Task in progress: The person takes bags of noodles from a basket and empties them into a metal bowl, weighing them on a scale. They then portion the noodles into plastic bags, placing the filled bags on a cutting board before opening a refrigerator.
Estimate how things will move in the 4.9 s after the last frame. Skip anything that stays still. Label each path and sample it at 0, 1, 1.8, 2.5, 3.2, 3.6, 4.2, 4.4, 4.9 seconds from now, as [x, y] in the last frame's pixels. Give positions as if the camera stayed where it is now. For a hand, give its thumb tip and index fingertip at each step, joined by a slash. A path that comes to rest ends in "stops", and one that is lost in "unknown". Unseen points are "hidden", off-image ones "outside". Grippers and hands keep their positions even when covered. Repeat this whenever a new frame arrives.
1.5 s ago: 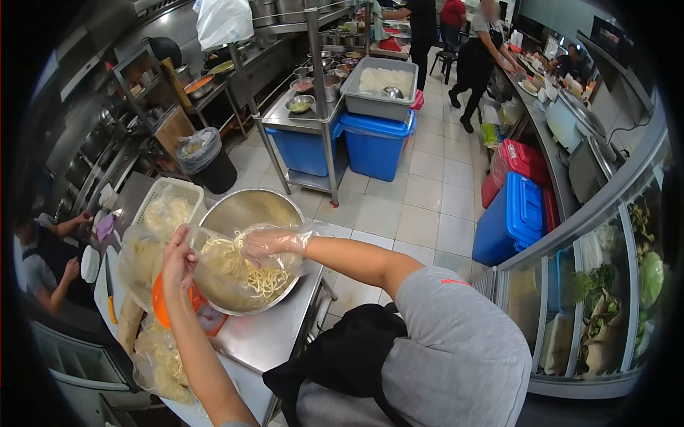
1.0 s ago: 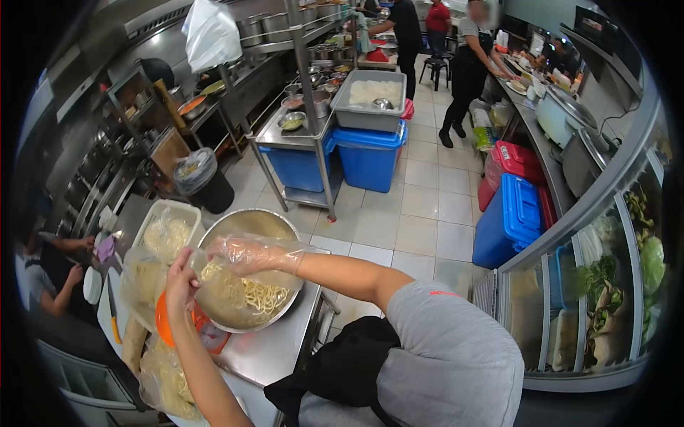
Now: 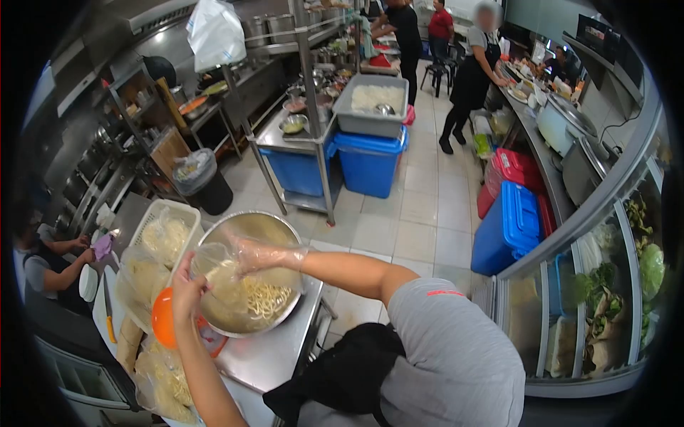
clear plastic noodle bag: [219, 275] [181, 268] [216, 288] [141, 306] [170, 331] [166, 323] [162, 327] [159, 328] [160, 318]
left hand: [201, 279]/[188, 251] [161, 261]/[154, 235] [188, 280]/[178, 253] [99, 292]/[97, 274] [143, 301]/[145, 294] [163, 334]/[156, 323] [176, 299]/[171, 293] [169, 304]/[156, 290] [146, 319]/[130, 296]
right hand: [233, 270]/[223, 235] [202, 267]/[194, 235] [201, 282]/[203, 262] [246, 292]/[240, 275] [249, 283]/[247, 275] [224, 299]/[226, 292] [180, 287]/[189, 279] [167, 297]/[167, 296] [154, 308]/[148, 301]

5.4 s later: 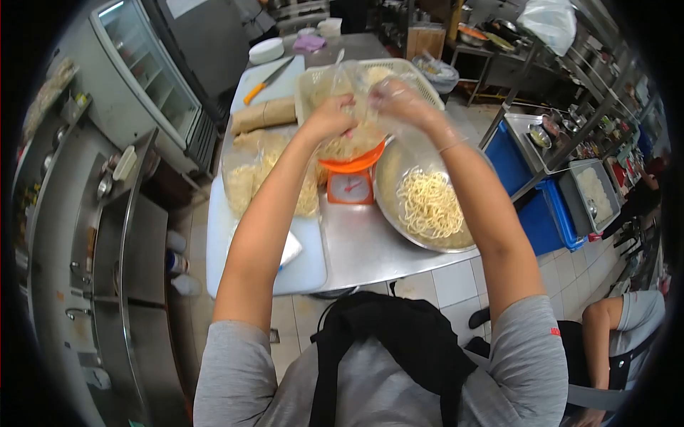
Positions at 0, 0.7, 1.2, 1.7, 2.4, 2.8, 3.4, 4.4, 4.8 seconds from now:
clear plastic noodle bag: [354, 130] [364, 138] [359, 131] [380, 152] [273, 120] [196, 205] [227, 206] stops
left hand: [351, 126]/[352, 100] [381, 127]/[378, 120] [344, 127]/[341, 123] [396, 122]/[405, 116] [218, 83]/[227, 62] [196, 177]/[195, 151] [235, 236]/[233, 229] [271, 261]/[268, 256] [274, 259]/[271, 251]
right hand: [372, 103]/[375, 100] [373, 74]/[373, 78] [417, 107]/[417, 100] [446, 173]/[447, 165] [442, 183]/[445, 176] [428, 208]/[428, 182] [452, 197]/[455, 173] [494, 236]/[494, 229] [491, 228]/[490, 221]

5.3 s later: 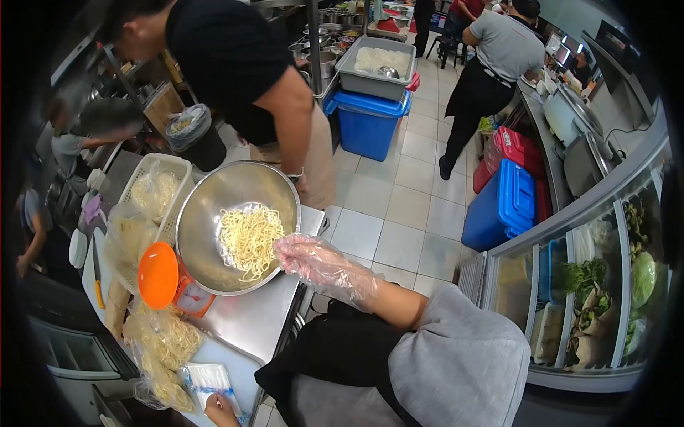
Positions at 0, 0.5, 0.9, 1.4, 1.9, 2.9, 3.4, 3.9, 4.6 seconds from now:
clear plastic noodle bag: hidden hidden [208, 388] [203, 387] [201, 390] [145, 399] [228, 340] [240, 354] [269, 313]
handful of yellow noodles: [251, 240] [251, 240] [251, 240] [251, 240] [251, 240] [251, 240] [251, 240] [251, 240] [255, 255]
left hand: [221, 396]/[218, 393] [224, 395]/[217, 391] [211, 400]/[209, 398] [199, 399]/[198, 401] [211, 393]/[199, 396] [149, 413]/[132, 406] [237, 344]/[229, 341] [219, 356]/[216, 346] [238, 285]/[252, 286]
right hand: [285, 247]/[277, 246] [287, 235]/[281, 235] [280, 233]/[274, 233] [288, 230]/[282, 230] [294, 228]/[289, 223] [282, 230]/[276, 229] [228, 330]/[232, 328] [197, 234]/[205, 227] [234, 261]/[241, 227]

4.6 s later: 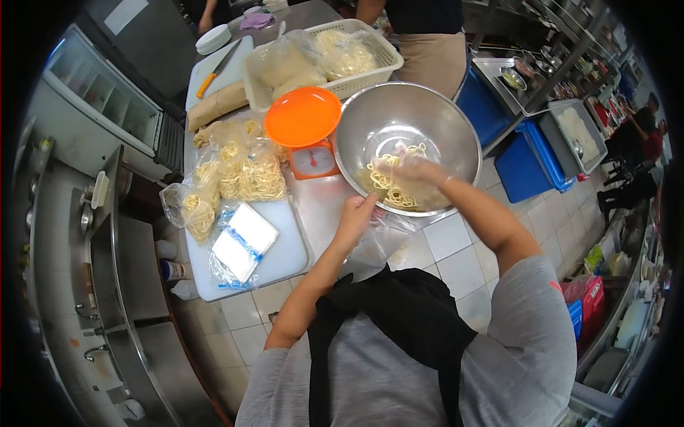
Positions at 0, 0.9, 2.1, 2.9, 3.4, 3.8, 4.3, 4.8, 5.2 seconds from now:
clear plastic noodle bag: [376, 237] [360, 44] [392, 127] [379, 127] [374, 118] [383, 122] [370, 120] [363, 129] [374, 136]
handful of yellow noodles: [395, 179] [419, 161] [392, 113] [377, 132] [372, 126] [382, 133] [369, 130] [362, 140] [371, 147]
left hand: [376, 192]/[383, 204] [356, 66]/[368, 25] [391, 116]/[384, 84] [387, 115]/[383, 85] [364, 93]/[364, 62] [374, 95]/[376, 67] [364, 92]/[366, 61] [355, 111]/[357, 81] [372, 114]/[377, 85]
right hand: [384, 169]/[405, 148] [420, 147]/[414, 147] [399, 107]/[397, 98] [392, 87]/[393, 80] [408, 106]/[405, 108] [405, 54]/[404, 43] [406, 108]/[408, 107] [391, 163]/[392, 157] [403, 75]/[400, 78]

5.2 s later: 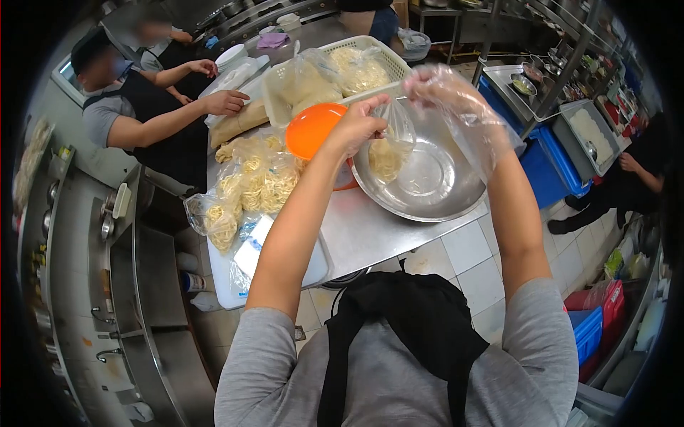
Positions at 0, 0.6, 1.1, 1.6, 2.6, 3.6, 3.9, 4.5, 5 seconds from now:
clear plastic noodle bag: [389, 147] [381, 149] [382, 119] [304, 118] [320, 123] stops
handful of yellow noodles: [386, 158] [379, 158] [385, 136] [304, 121] [314, 123] stops
left hand: [384, 125]/[388, 98] [377, 116]/[384, 91] [354, 78]/[364, 51] [306, 80]/[318, 66] [313, 278]/[317, 257] [285, 281]/[284, 268] [282, 282]/[282, 270] [324, 270]/[326, 261] [465, 293]/[474, 282]
right hand: [410, 87]/[408, 89] [390, 120]/[391, 112] [446, 39]/[442, 32] [443, 106]/[442, 108] [495, 153]/[489, 151] [409, 183]/[410, 182] [399, 104]/[402, 105] [442, 162]/[449, 160] [510, 366]/[510, 365]

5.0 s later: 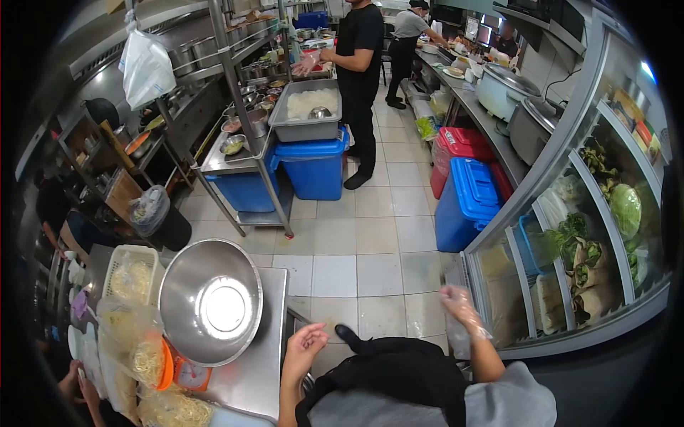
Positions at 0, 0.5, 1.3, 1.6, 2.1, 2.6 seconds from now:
glass refrigerator door: [577, 230] [577, 230] [577, 230] [610, 238] [595, 235] [569, 337]
left hand: [326, 339]/[323, 325] [419, 258]/[414, 253] [545, 131]/[548, 132] [546, 134]/[547, 136] [544, 129]/[542, 135] [499, 144]/[505, 151]
right hand: [444, 294]/[444, 293] [482, 305]/[482, 308] [528, 278]/[524, 283] [529, 236]/[531, 248] [545, 165]/[545, 158] [536, 169]/[528, 151]

